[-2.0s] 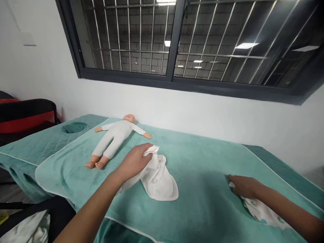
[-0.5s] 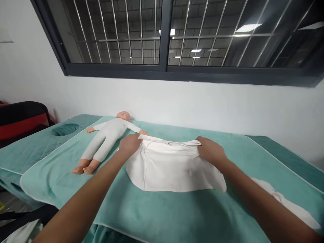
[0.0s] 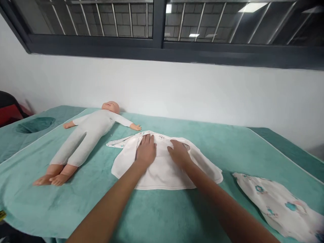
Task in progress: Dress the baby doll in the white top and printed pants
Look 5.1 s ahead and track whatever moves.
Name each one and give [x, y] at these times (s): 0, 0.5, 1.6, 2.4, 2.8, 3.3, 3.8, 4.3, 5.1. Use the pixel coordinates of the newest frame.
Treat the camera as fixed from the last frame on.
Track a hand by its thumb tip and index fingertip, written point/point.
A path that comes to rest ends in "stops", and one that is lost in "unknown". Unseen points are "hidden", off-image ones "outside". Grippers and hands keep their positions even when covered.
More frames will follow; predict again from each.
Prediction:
white baby top: [163, 163] [163, 161] [162, 159] [161, 159] [161, 159] [162, 161] [164, 161] [166, 157] [165, 157]
left hand: [156, 144]/[155, 138] [156, 144]/[155, 139] [183, 145]/[181, 150] [185, 153]/[187, 147] [186, 155]/[190, 145] [185, 154]/[185, 145] [157, 142]/[156, 138] [157, 137]/[155, 129] [162, 143]/[161, 138]
right hand: [171, 148]/[170, 142] [177, 142]/[175, 137] [201, 146]/[198, 144] [207, 139]/[208, 140] [201, 136]/[200, 136] [196, 144]/[198, 142] [172, 151]/[172, 142] [175, 149]/[176, 141] [165, 140]/[166, 136]

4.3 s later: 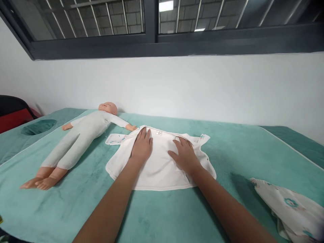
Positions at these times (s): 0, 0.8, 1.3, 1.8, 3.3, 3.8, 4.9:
white baby top: [160, 161] [160, 160] [154, 156] [156, 157] [155, 161] stops
left hand: [152, 138]/[150, 130] [156, 145]/[156, 140] [173, 188]/[175, 180] [170, 187]/[171, 187] [109, 143]/[119, 134] [121, 142]/[125, 138] [104, 140]/[111, 134]
right hand: [171, 151]/[172, 143] [161, 142]/[163, 137] [168, 136]/[166, 136] [193, 183]/[187, 187] [153, 150]/[156, 141] [152, 149]/[157, 140] [139, 147]/[142, 138]

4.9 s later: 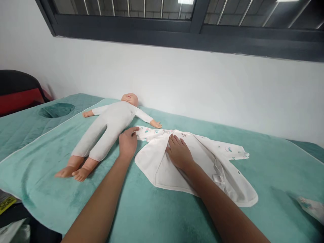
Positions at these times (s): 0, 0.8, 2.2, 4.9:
white baby top: [187, 165] [188, 165] [183, 164] [216, 172]
left hand: [133, 135]/[139, 129] [135, 134]/[138, 130] [136, 137]/[140, 135] [106, 112]/[115, 116]
right hand: [168, 146]/[169, 137] [153, 180]/[154, 158] [188, 147]/[193, 140] [125, 98]/[131, 104]

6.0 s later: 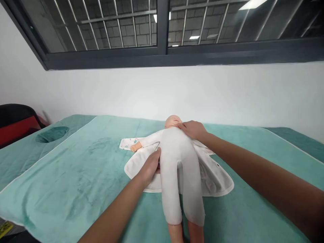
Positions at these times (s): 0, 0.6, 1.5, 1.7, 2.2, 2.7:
white baby top: [200, 169] [157, 171] [179, 170] [177, 172] [176, 170] [190, 167]
baby doll: [178, 154] [178, 155] [180, 153] [179, 155] [177, 152] [166, 158]
left hand: [163, 148]/[168, 154] [157, 151]/[163, 147] [145, 138]/[146, 141] [148, 140]/[149, 142] [151, 144]/[150, 147] [164, 130]/[162, 133]
right hand: [177, 124]/[182, 132] [146, 140]/[148, 139] [150, 137]/[157, 136] [152, 138]/[156, 136] [188, 126]/[192, 134] [174, 129]/[172, 136]

